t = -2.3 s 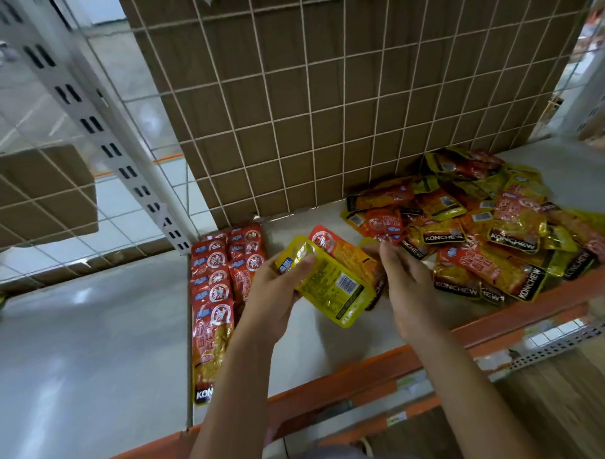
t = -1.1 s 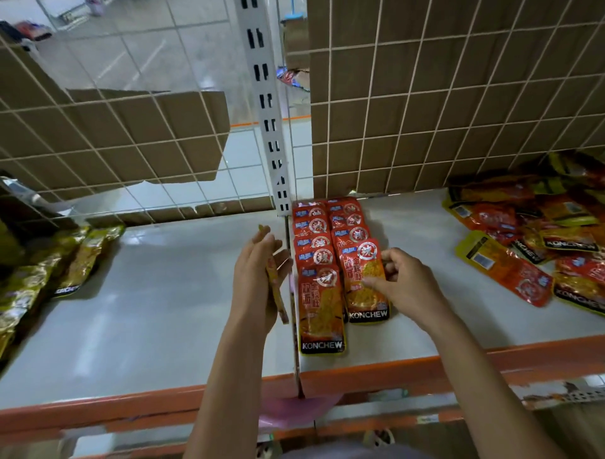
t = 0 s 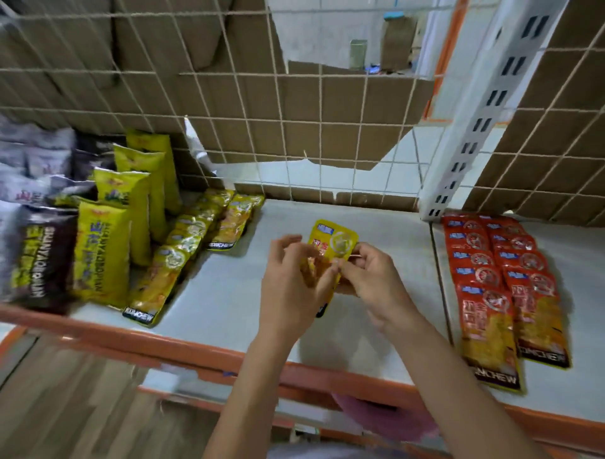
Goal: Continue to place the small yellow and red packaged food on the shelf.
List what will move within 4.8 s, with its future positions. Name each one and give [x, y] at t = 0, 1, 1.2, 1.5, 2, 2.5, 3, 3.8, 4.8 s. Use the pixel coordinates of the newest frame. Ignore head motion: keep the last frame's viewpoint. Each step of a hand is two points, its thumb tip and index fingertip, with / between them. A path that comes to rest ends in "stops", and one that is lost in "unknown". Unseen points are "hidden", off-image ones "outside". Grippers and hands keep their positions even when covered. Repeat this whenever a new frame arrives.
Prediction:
small yellow snack packet: [328, 257] [228, 230] [229, 228] [223, 224] [221, 242] stops
left hand: [336, 267]/[315, 252] [239, 260]/[226, 246] [242, 258]/[224, 246] [235, 252]/[227, 242] [312, 237]/[312, 221] [534, 290]/[535, 271] outside outside outside
right hand: [331, 260]/[328, 253] [250, 220]/[236, 209] [255, 218]/[238, 210] [266, 221]/[260, 210] [386, 257]/[395, 237] outside outside outside outside

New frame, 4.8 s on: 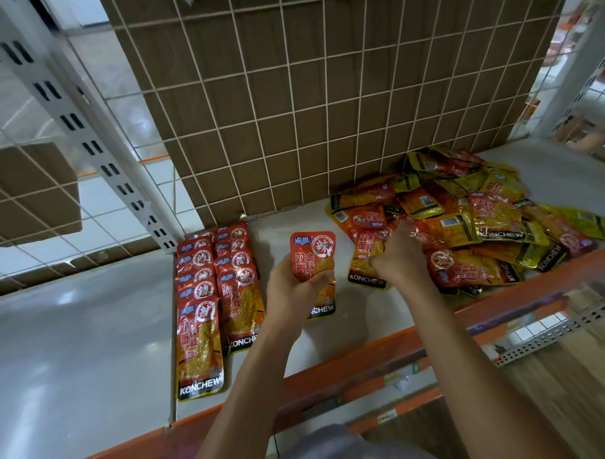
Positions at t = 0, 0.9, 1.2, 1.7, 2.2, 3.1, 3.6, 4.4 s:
small red snack packet: [313, 273] [187, 310] [198, 317] [203, 315] [233, 294] [260, 230] [265, 235] [265, 235]
small red snack packet: [371, 256] [247, 317] [245, 321] [244, 328] stops
left hand: [333, 273]/[319, 256] [162, 279]/[174, 285] [176, 291]/[186, 295] [182, 287]/[190, 290] [209, 272]/[218, 279] [243, 280]/[236, 254] [252, 258]/[246, 243] [359, 212]/[353, 196]
right hand: [369, 259]/[400, 221] [242, 308]/[244, 287] [239, 313]/[250, 282] [238, 315]/[252, 280] [232, 299]/[233, 278] [258, 235]/[263, 214] [274, 229]/[283, 213] [372, 202]/[363, 183]

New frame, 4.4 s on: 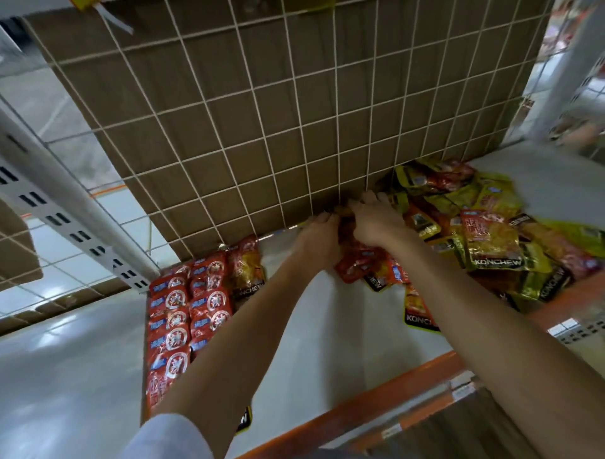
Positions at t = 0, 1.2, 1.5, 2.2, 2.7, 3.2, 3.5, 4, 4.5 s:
small red snack packet: [344, 225] [315, 274] [291, 287] [205, 307] [127, 321] [146, 311] [168, 309] [217, 302] [218, 317]
small red snack packet: hidden [375, 263] [335, 282] [295, 280] [253, 278] [245, 273] [244, 265] [243, 253] [243, 253]
left hand: [344, 237]/[338, 219] [317, 264]/[319, 263] [291, 270]/[294, 265] [223, 288]/[228, 283] [157, 299]/[162, 294] [179, 289]/[178, 284] [192, 281]/[203, 280] [215, 303]/[215, 290] [220, 307]/[213, 287]
right hand: [358, 225]/[348, 203] [403, 239]/[372, 226] [345, 264]/[321, 252] [291, 242]/[289, 256] [247, 254]/[257, 235] [250, 254]/[259, 237] [213, 258]/[218, 254] [246, 271]/[259, 246] [245, 278]/[259, 258]

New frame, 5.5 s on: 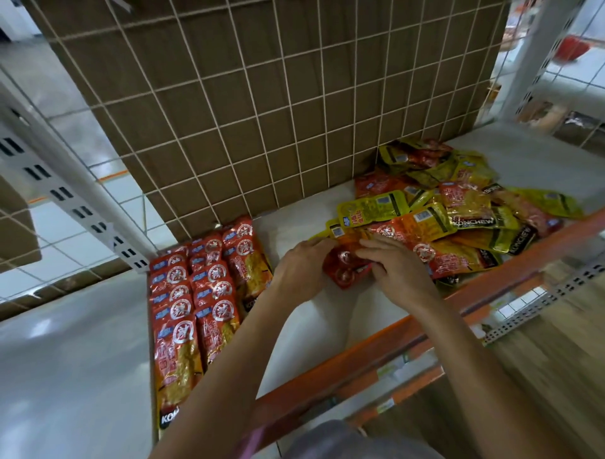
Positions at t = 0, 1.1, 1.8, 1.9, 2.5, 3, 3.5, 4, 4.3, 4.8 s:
small red snack packet: [351, 248] [303, 273] [256, 290] [256, 290] [247, 268] [247, 268] [247, 268] hidden hidden hidden
small red snack packet: [336, 265] [235, 280] [213, 308] [216, 307] [271, 298] [263, 312] [265, 311] [257, 296] stops
small yellow snack packet: [372, 209] [372, 209] [372, 209] [372, 209] [372, 209] [372, 209] [372, 209] [372, 209] [372, 209] [386, 204]
left hand: [321, 265]/[339, 237] [227, 249]/[231, 261] [193, 273]/[195, 280] [193, 273]/[200, 278] [229, 291]/[215, 280] [238, 305]/[222, 293] [234, 299]/[226, 283] [325, 244]/[325, 222] [373, 221]/[373, 194] [384, 217]/[368, 183]
right hand: [374, 261]/[353, 249] [304, 258]/[302, 229] [250, 281]/[250, 248] [249, 283]/[252, 250] [266, 280]/[272, 259] [258, 294]/[268, 268] [258, 288]/[272, 267] [397, 247]/[403, 235] [465, 226]/[465, 214] [416, 175]/[436, 167]

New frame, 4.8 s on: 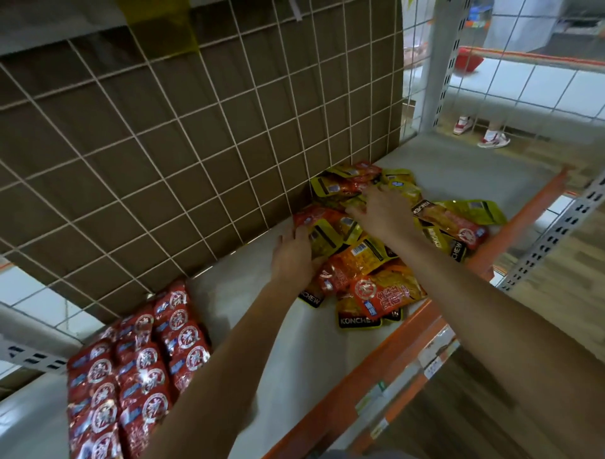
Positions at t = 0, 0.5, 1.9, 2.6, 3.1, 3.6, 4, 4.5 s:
small yellow snack packet: [325, 238] [313, 242] outside outside outside outside outside hidden
small yellow snack packet: hidden [355, 203] outside outside outside outside outside outside
left hand: [324, 254]/[303, 221] [322, 254]/[295, 238] outside outside outside outside outside outside
right hand: [346, 208]/[366, 195] [354, 192]/[351, 198] outside outside outside outside outside outside

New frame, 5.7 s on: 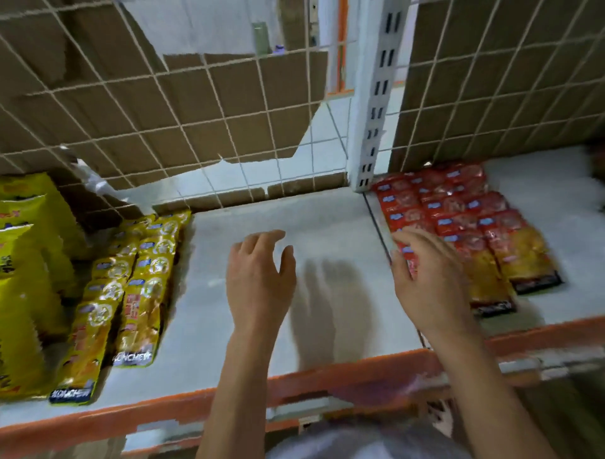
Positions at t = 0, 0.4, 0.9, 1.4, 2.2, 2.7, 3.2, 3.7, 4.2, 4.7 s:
small red snack packet: hidden outside outside outside outside [560, 270] [545, 275] stops
small red snack packet: hidden outside outside outside outside [448, 208] [472, 204] [539, 192] [550, 166] [500, 176]
left hand: [286, 248]/[280, 233] [467, 233]/[462, 216] outside outside outside [464, 223]/[456, 205] [483, 219]/[467, 202] [532, 191]/[517, 178] [545, 157]/[520, 150] [506, 197]/[494, 168]
right hand: [394, 250]/[393, 236] [576, 248]/[575, 231] outside outside outside [546, 256]/[552, 222] [532, 258]/[531, 230] [581, 207]/[576, 177] [555, 168]/[553, 163] [504, 171]/[508, 152]

